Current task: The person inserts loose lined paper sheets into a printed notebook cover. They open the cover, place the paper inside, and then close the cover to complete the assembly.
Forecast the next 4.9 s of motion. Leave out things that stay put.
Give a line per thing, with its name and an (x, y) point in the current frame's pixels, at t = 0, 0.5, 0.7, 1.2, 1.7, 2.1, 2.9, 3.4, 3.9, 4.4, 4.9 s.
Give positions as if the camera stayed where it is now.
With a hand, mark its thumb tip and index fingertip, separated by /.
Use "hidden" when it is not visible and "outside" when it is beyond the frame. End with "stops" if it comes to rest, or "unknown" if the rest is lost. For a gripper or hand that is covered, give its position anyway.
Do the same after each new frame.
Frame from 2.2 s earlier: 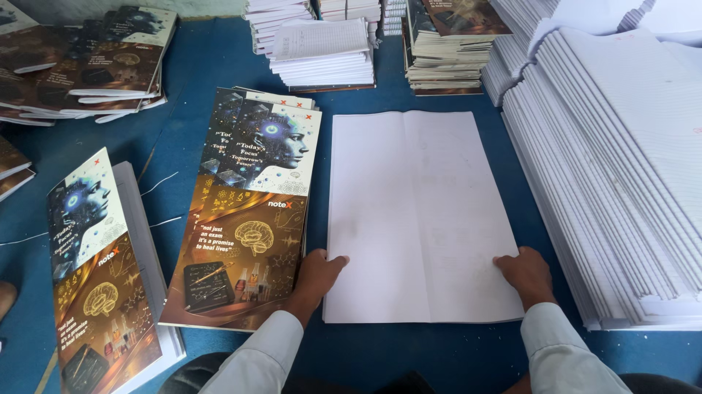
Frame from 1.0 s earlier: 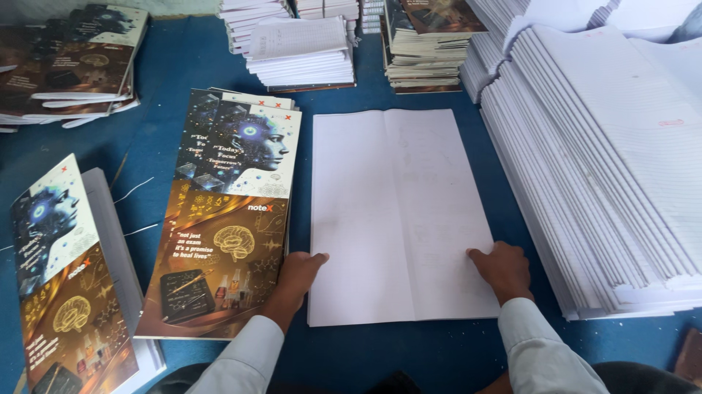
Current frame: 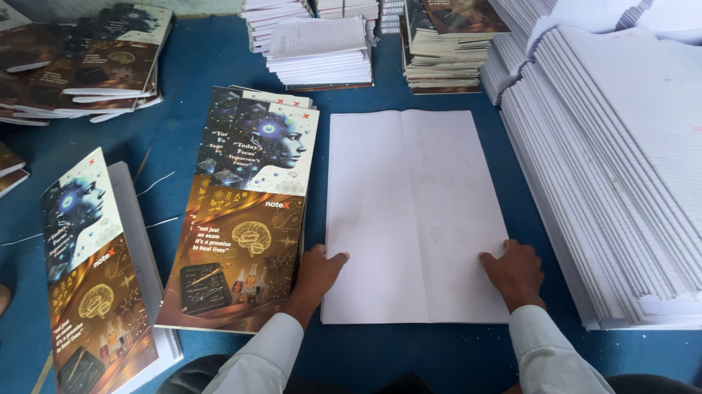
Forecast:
folded lined paper bundle: (671, 134) (671, 134) (671, 134) (671, 134) (671, 134) (678, 128) (685, 142) (676, 150) (674, 149) (667, 146) (628, 131)
left hand: (347, 255)/(323, 250) (346, 256)/(323, 251) (346, 261)/(326, 253) (362, 276)/(344, 246) (361, 275)/(344, 246) (359, 277)/(341, 245) (362, 277)/(338, 239) stops
right hand: (481, 256)/(508, 247) (481, 257)/(503, 248) (477, 259)/(497, 245) (506, 203)/(529, 179) (642, 169)/(681, 143) (658, 189)/(680, 170) outside outside (697, 250)/(697, 264) outside/(701, 233) (674, 162)/(671, 164)

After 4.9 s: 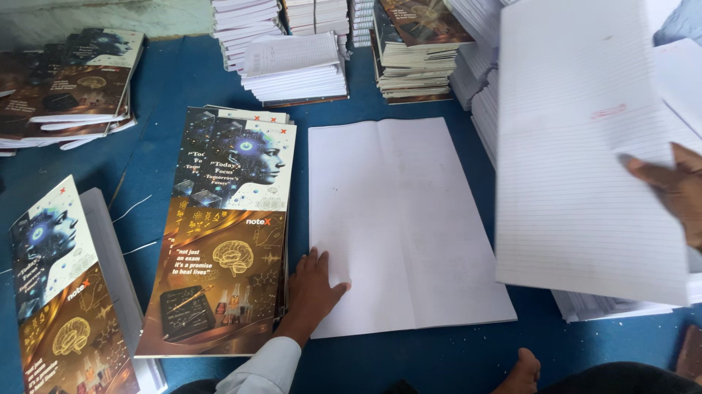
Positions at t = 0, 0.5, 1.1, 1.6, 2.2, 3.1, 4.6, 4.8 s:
folded lined paper bundle: (584, 137) (440, 196) (434, 213) stops
white index sheet: (398, 219) (398, 219) (398, 219) (398, 219) (398, 219) (398, 219) (378, 219) (378, 219)
left hand: (347, 287)/(322, 252) (347, 288)/(324, 253) (245, 216)/(283, 240) (342, 269)/(318, 247) (348, 282)/(320, 252) (342, 275)/(310, 261) (341, 290)/(302, 267) (334, 287)/(305, 269)
right hand: (626, 163)/(625, 165) (476, 211)/(476, 206) (466, 232)/(473, 225) (466, 229)/(473, 223) stops

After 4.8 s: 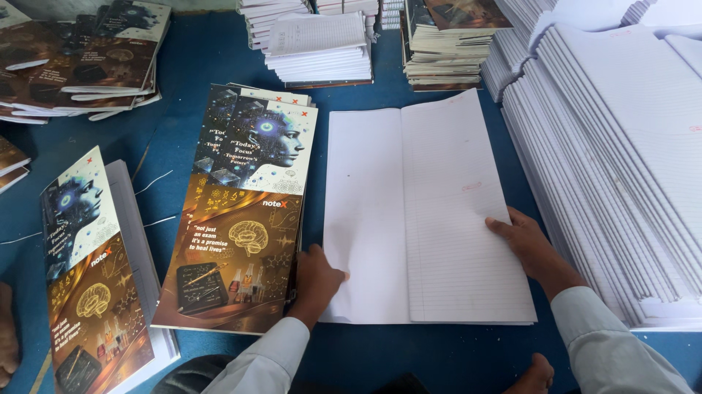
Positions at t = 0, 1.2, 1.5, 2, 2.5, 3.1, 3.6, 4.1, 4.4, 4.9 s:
folded lined paper bundle: (457, 201) (460, 200) (461, 200) (465, 200) (467, 203) (462, 207) (449, 196) (447, 186) (441, 185) (440, 190)
white index sheet: (397, 209) (394, 205) (392, 204) (413, 199) (452, 197) (450, 207) (441, 192) (420, 181) (385, 186) (401, 193)
left hand: (346, 275)/(318, 254) (381, 245)/(378, 218) (371, 241)/(371, 216) (428, 237)/(432, 210) (438, 200)/(436, 194) (425, 220)/(410, 210) (389, 189)/(402, 200) (383, 181)/(390, 181) (391, 188)/(394, 184) (393, 188)/(393, 186)
right hand: (489, 220)/(493, 213) (492, 218)/(493, 214) (493, 219)/(496, 213) (494, 219)/(495, 215) (492, 221)/(491, 217) (484, 216)/(485, 210) (475, 213)/(475, 200) (463, 207)/(462, 194) (461, 211)/(461, 199) (456, 216)/(457, 204)

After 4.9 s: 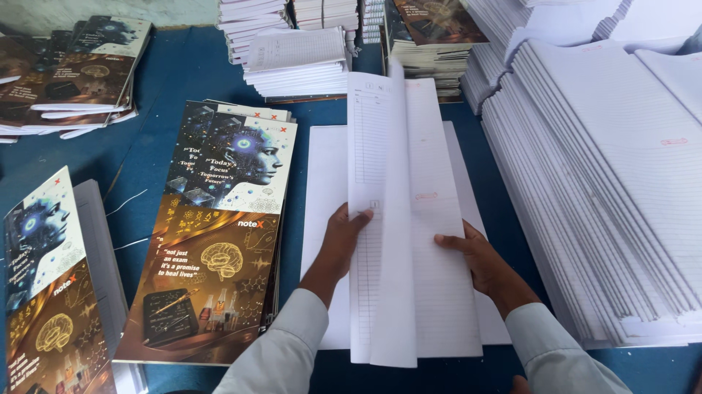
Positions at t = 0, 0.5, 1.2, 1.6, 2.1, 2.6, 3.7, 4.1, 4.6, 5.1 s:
folded lined paper bundle: (419, 211) (410, 250) (410, 248) (407, 241) hidden hidden hidden hidden hidden hidden
white index sheet: (381, 213) (401, 244) (399, 242) (398, 237) (400, 232) (401, 233) (407, 237) (426, 233) (455, 228) (472, 208)
printed noteX notebook cover: (220, 214) (220, 214) (220, 214) (220, 214) (220, 214) (220, 214) (219, 213) (296, 207) (356, 231) (357, 233)
left hand: (371, 210)/(372, 207) (372, 250)/(366, 240) (372, 247)/(368, 242) (369, 236)/(367, 230) (368, 230)/(365, 229) (369, 234)/(363, 233) (274, 248)/(256, 237) (336, 218)/(328, 223) (405, 249)/(386, 248) (395, 237)/(388, 246)
right hand: (435, 238)/(438, 224) (427, 253)/(427, 251) (425, 255)/(424, 250) (437, 217)/(432, 229) (421, 237)/(440, 233) (423, 240)/(427, 242) (431, 245)/(434, 235) (452, 244)/(452, 233) (481, 236)/(482, 220) (503, 218)/(503, 202)

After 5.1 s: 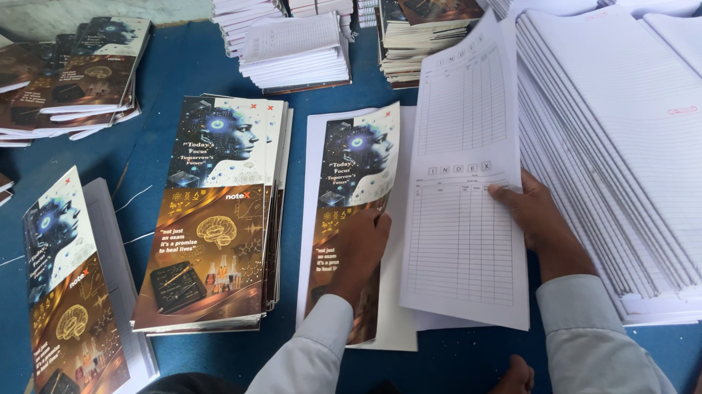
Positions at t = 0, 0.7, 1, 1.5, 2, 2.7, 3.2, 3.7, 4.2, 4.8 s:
white index sheet: (463, 181) (420, 210) (426, 213) hidden hidden hidden hidden hidden hidden hidden
printed noteX notebook cover: (353, 213) (364, 213) (371, 210) (394, 211) (386, 203) (382, 213) stops
left hand: (387, 213)/(381, 223) (375, 197)/(384, 206) (401, 202)/(402, 208) (355, 219)/(333, 216) (340, 209)/(348, 205) (340, 218)/(341, 215) (339, 218)/(343, 213) (340, 216)/(340, 215) (340, 216)/(345, 215) (341, 216)/(346, 216)
right hand: (492, 188)/(493, 174) (441, 215)/(444, 203) (435, 221)/(437, 209) (435, 229)/(431, 206) (430, 221)/(422, 206) (421, 230)/(418, 219) (421, 233)/(418, 219) (420, 234)/(417, 222) (417, 233)/(417, 224) (418, 236)/(414, 229)

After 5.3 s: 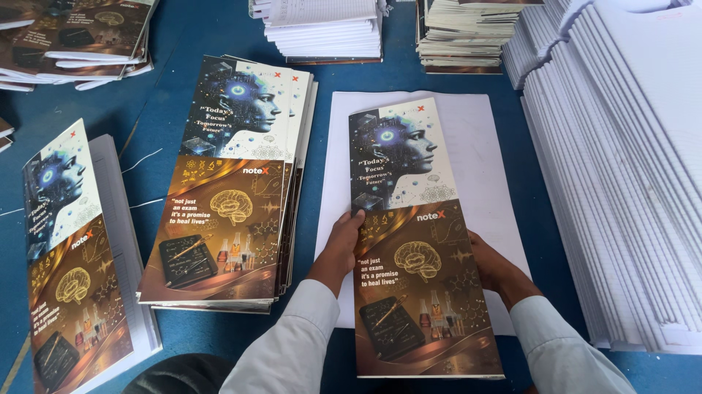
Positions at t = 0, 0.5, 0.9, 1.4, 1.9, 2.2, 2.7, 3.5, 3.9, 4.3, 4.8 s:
printed noteX notebook cover: (409, 216) (418, 219) (422, 218) (419, 218) (410, 201) (407, 202) (412, 199) (407, 203) (401, 198) (356, 176) (174, 145)
left hand: (362, 211)/(364, 211) (368, 214)/(373, 204) (380, 204)/(377, 184) (379, 202)/(377, 183) (369, 183)/(369, 170) (370, 179)/(368, 165) (368, 196)/(358, 184) (372, 231)/(365, 209) (366, 229)/(357, 200) (319, 212)/(310, 182) (129, 190)/(128, 158)
right hand: (444, 244)/(440, 233) (448, 231)/(441, 232) (453, 230)/(446, 226) (452, 235)/(451, 223) (461, 207)/(446, 213) (475, 202)/(453, 204) (452, 212)/(451, 191) (444, 215)/(443, 195) (451, 210)/(441, 202) (441, 224)/(425, 228) (417, 245)/(429, 234)

